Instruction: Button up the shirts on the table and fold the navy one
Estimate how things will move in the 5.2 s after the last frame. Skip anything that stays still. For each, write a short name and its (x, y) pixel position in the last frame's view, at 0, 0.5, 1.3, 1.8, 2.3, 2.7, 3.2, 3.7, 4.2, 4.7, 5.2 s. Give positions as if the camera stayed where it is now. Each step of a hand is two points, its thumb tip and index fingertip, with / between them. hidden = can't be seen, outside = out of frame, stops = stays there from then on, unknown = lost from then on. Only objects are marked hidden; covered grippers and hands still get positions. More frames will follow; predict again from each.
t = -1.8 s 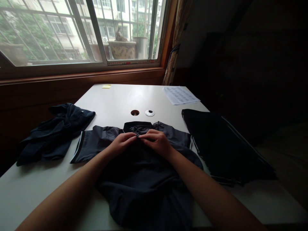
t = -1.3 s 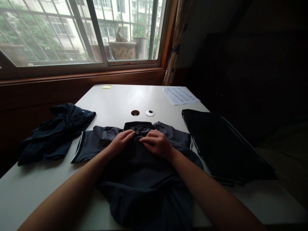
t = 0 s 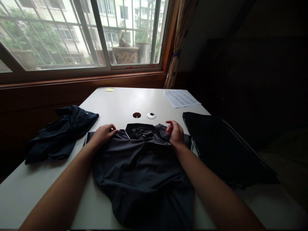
left hand: (118, 130)/(116, 131) (102, 122)/(100, 123) (139, 142)/(141, 139) (137, 143)/(139, 137) (128, 135)/(129, 134) (121, 127)/(121, 127) (129, 133)/(127, 132) (127, 130)/(125, 131) (127, 132)/(125, 134) (127, 134)/(123, 136) (125, 127)/(123, 129)
right hand: (174, 121)/(167, 123) (159, 126)/(158, 127) (152, 134)/(151, 131) (152, 134)/(151, 131) (152, 134)/(151, 132) (152, 134)/(151, 132) (152, 134)/(151, 132) (152, 134)/(151, 132) (151, 136)/(151, 132) (153, 138)/(151, 132) (158, 126)/(157, 122)

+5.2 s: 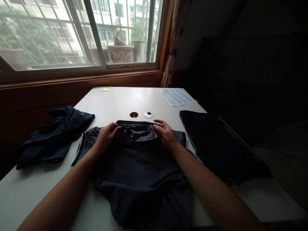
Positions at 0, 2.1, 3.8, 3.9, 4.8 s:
gray-navy polo shirt with white trim: (141, 170) (135, 171) hidden hidden (60, 129)
left hand: (121, 128)/(119, 129) (107, 121)/(102, 114) unknown
right hand: (155, 126)/(154, 121) (152, 133)/(153, 133) (149, 136)/(145, 131) (149, 137)/(145, 132) (147, 140)/(142, 135)

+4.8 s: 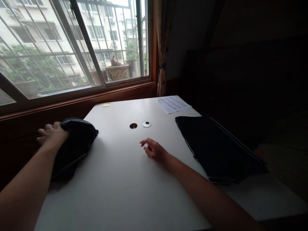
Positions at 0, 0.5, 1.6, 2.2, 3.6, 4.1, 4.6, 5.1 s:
gray-navy polo shirt with white trim: (71, 148) (71, 150) (58, 155) stops
black polo shirt: (215, 148) (215, 148) hidden (208, 144) (149, 164) (155, 176) (160, 193) (148, 193)
left hand: (75, 128)/(63, 129) (78, 147)/(67, 137) (94, 162)/(96, 151) (138, 158)/(141, 152) (105, 127)/(110, 119) (105, 136)/(107, 137) (91, 137)/(93, 134) (101, 141)/(106, 138)

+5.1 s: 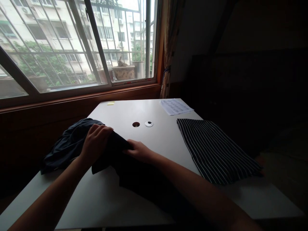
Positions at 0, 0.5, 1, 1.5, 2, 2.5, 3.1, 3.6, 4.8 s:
black polo shirt: (149, 182) (157, 176) (156, 175) (156, 166) (155, 167) (151, 161) (141, 162) (141, 167) (142, 174)
left hand: (109, 134)/(113, 131) (122, 142)/(124, 142) (125, 144)/(129, 140) (129, 147)/(131, 142) (135, 168)/(143, 159) (104, 149)/(106, 143) unknown
right hand: (125, 152)/(124, 145) (151, 135)/(150, 132) (143, 135)/(141, 135) (159, 124)/(162, 118) (162, 145)/(158, 138) (184, 129)/(184, 126) (186, 133)/(188, 125) (152, 166)/(148, 159) (138, 141)/(136, 141)

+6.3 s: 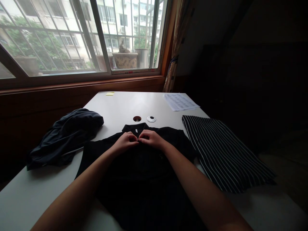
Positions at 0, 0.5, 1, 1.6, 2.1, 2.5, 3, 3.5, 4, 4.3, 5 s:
left hand: (140, 143)/(138, 143) (138, 142)/(138, 142) (137, 142)/(138, 141) (136, 143)/(138, 140) (132, 139)/(135, 137) stops
right hand: (140, 141)/(139, 140) (142, 142)/(140, 141) (142, 142)/(140, 141) (150, 138)/(148, 137) (147, 140)/(143, 136) (144, 148)/(140, 147) (145, 148)/(143, 148) (144, 150)/(143, 149) (145, 147)/(146, 148) (145, 148)/(145, 150) (152, 150)/(149, 149)

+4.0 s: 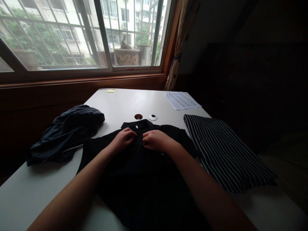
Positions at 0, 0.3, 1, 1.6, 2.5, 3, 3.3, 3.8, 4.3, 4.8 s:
left hand: (134, 137)/(138, 137) (134, 137)/(138, 137) (134, 138)/(138, 137) (135, 138)/(138, 137) (131, 135)/(134, 134) (138, 143)/(140, 141) (140, 149)/(141, 143) (137, 142)/(137, 142) (136, 140)/(135, 140) (136, 139)/(137, 140)
right hand: (147, 145)/(148, 147) (147, 146)/(146, 148) (155, 149)/(151, 147) (149, 158)/(147, 157) (146, 148)/(143, 149) (144, 146)/(142, 146) (145, 141)/(143, 142) (144, 138)/(140, 140) (144, 140)/(142, 142) (157, 128)/(156, 130)

